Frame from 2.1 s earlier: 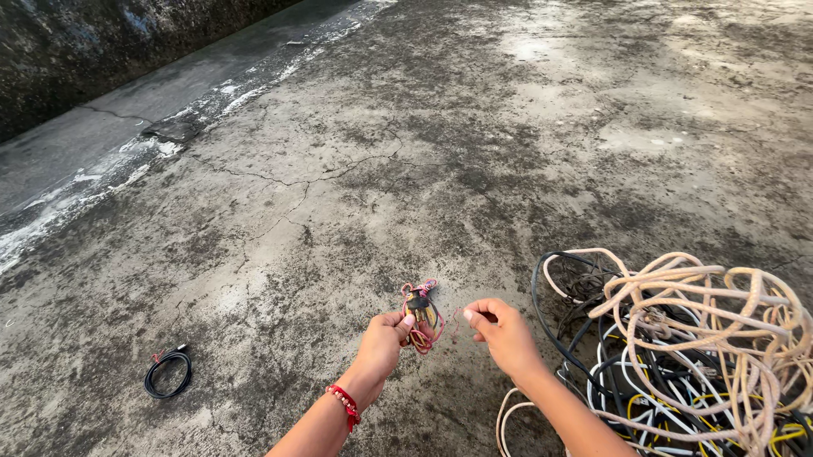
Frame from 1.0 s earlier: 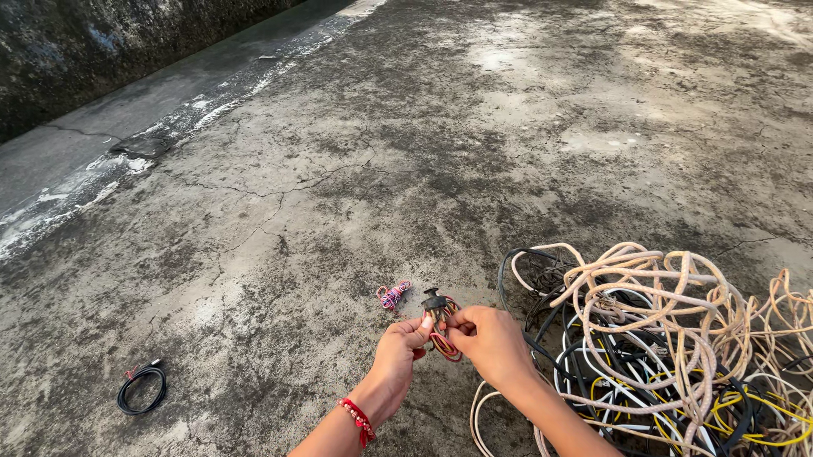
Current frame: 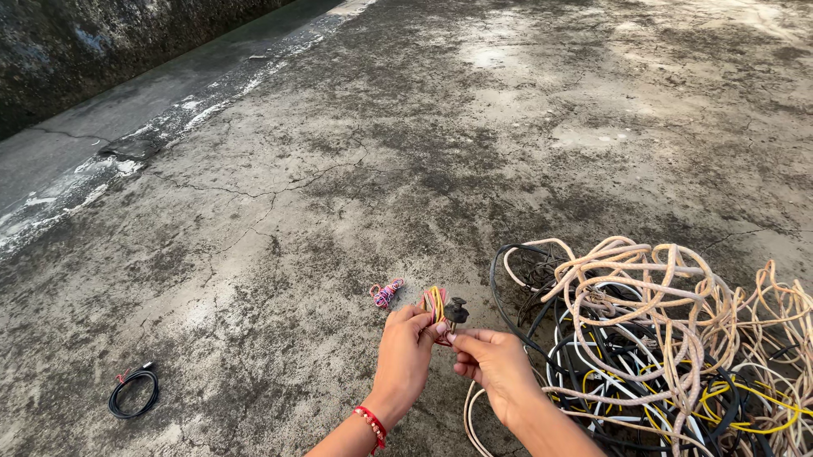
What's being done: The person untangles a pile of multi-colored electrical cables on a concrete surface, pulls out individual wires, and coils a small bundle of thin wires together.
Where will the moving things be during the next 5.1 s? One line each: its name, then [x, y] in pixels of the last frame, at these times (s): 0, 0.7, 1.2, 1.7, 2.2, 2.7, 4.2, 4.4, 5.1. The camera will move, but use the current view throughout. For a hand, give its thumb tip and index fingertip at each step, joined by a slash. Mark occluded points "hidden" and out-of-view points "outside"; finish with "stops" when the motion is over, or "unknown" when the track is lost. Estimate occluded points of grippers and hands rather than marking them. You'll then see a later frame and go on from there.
coil of thin multicolored wires with black connector: [441, 314] [451, 339] [450, 379] [452, 386] [456, 385] [469, 379] [422, 407] [420, 408] [415, 417]
left hand: [442, 328]/[440, 326] [440, 366]/[443, 363] [457, 366]/[449, 373] [462, 380]/[453, 384] [461, 385]/[447, 385] [462, 401]/[457, 388] [430, 422]/[423, 414] [426, 437]/[416, 429] [422, 454]/[413, 447]
right hand: [456, 338]/[453, 340] [455, 355]/[456, 340] [461, 359]/[465, 348] [465, 359]/[468, 355] [470, 345]/[467, 348] [471, 359]/[467, 349] [431, 407]/[438, 383] [430, 408]/[437, 388] [430, 418]/[424, 396]

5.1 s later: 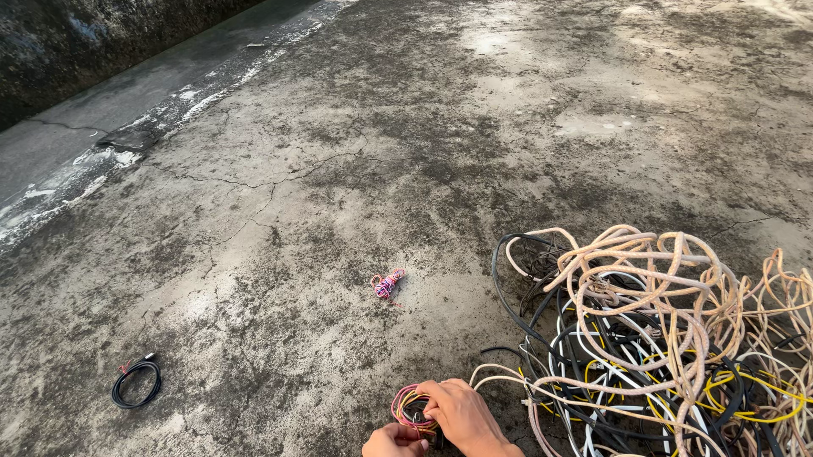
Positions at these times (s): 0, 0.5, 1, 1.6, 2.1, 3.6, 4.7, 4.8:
left hand: [421, 445]/[413, 438] [408, 424]/[400, 419] [402, 432]/[406, 423] [416, 419]/[419, 419] [414, 416]/[416, 418] [420, 416]/[420, 421] [413, 428]/[409, 420] [415, 426]/[409, 417]
right hand: [428, 410]/[423, 388] [430, 405]/[424, 386] [427, 398]/[429, 383] [426, 405]/[429, 383] [423, 408]/[421, 381] [422, 419]/[422, 413] stops

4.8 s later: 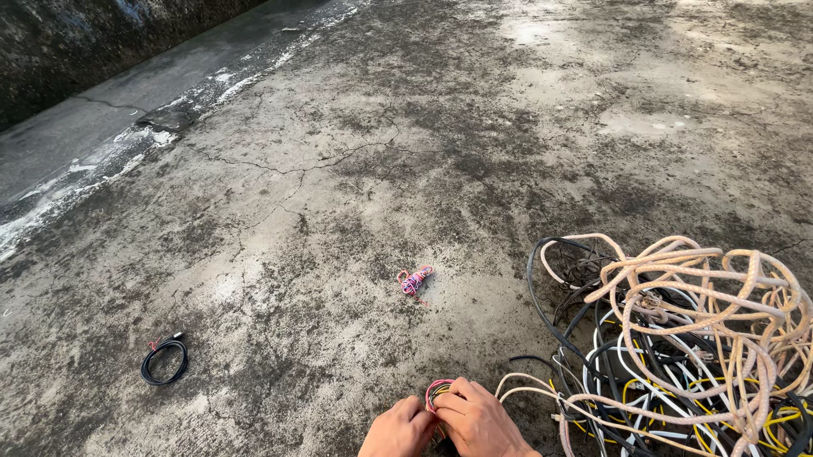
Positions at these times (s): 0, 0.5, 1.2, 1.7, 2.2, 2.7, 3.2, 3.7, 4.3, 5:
coil of thin multicolored wires with black connector: [440, 399] [447, 393] [447, 399] [447, 400] [452, 398] [455, 402] [457, 402] [457, 404] [459, 406] [452, 400]
left hand: [434, 427]/[429, 418] [436, 416]/[429, 409] [434, 424]/[433, 410] [427, 426]/[432, 405] [445, 422]/[447, 413] [445, 422]/[445, 422] [445, 422]/[443, 422] [446, 423]/[439, 420] [428, 425]/[430, 418] [438, 409]/[443, 416]
right hand: [444, 425]/[440, 414] [443, 420]/[440, 409] [444, 424]/[441, 409] [447, 423]/[442, 407] [459, 414]/[458, 400] [457, 425]/[459, 416] [457, 426]/[460, 417] [469, 424]/[476, 417] [480, 414]/[484, 408] [453, 425]/[456, 415]

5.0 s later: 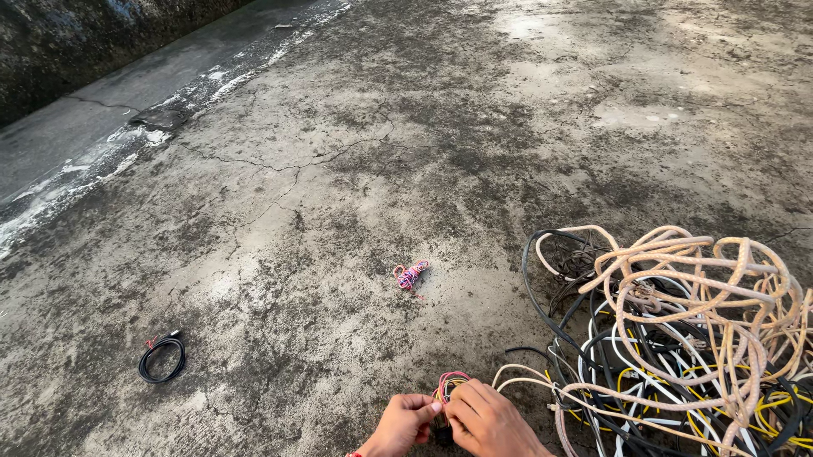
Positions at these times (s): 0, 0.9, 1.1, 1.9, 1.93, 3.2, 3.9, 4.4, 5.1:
coil of thin multicolored wires with black connector: [451, 395] [452, 396] [453, 397] [475, 356] [477, 355] [480, 343] [473, 341] [478, 323] [479, 326]
left hand: [438, 404]/[442, 411] [442, 406]/[444, 409] [446, 407]/[446, 411] [464, 357]/[460, 360] [466, 356]/[462, 360] [468, 327]/[474, 335] [467, 334]/[462, 333] [456, 317]/[453, 317] [472, 335]/[449, 315]
right hand: [452, 419]/[455, 409] [456, 409]/[453, 398] [456, 409]/[454, 398] [473, 360]/[479, 352] [475, 360]/[480, 352] [481, 342]/[484, 330] [486, 337]/[490, 330] [504, 324]/[500, 319] [493, 329]/[493, 319]

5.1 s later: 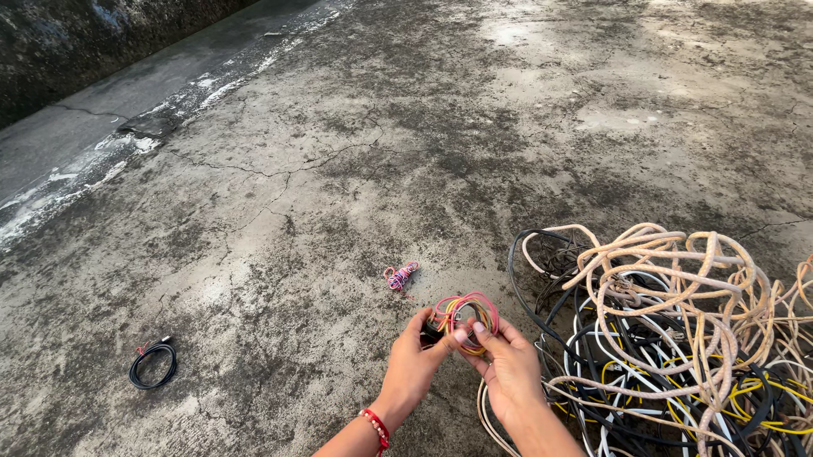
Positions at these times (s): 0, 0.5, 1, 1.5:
left hand: [459, 332]/[437, 313] [451, 334]/[447, 335] [446, 330]/[446, 320] [445, 323]/[451, 321]
right hand: [480, 327]/[480, 316] [470, 342]/[473, 313] [465, 336]/[463, 320] [482, 323]/[470, 319]

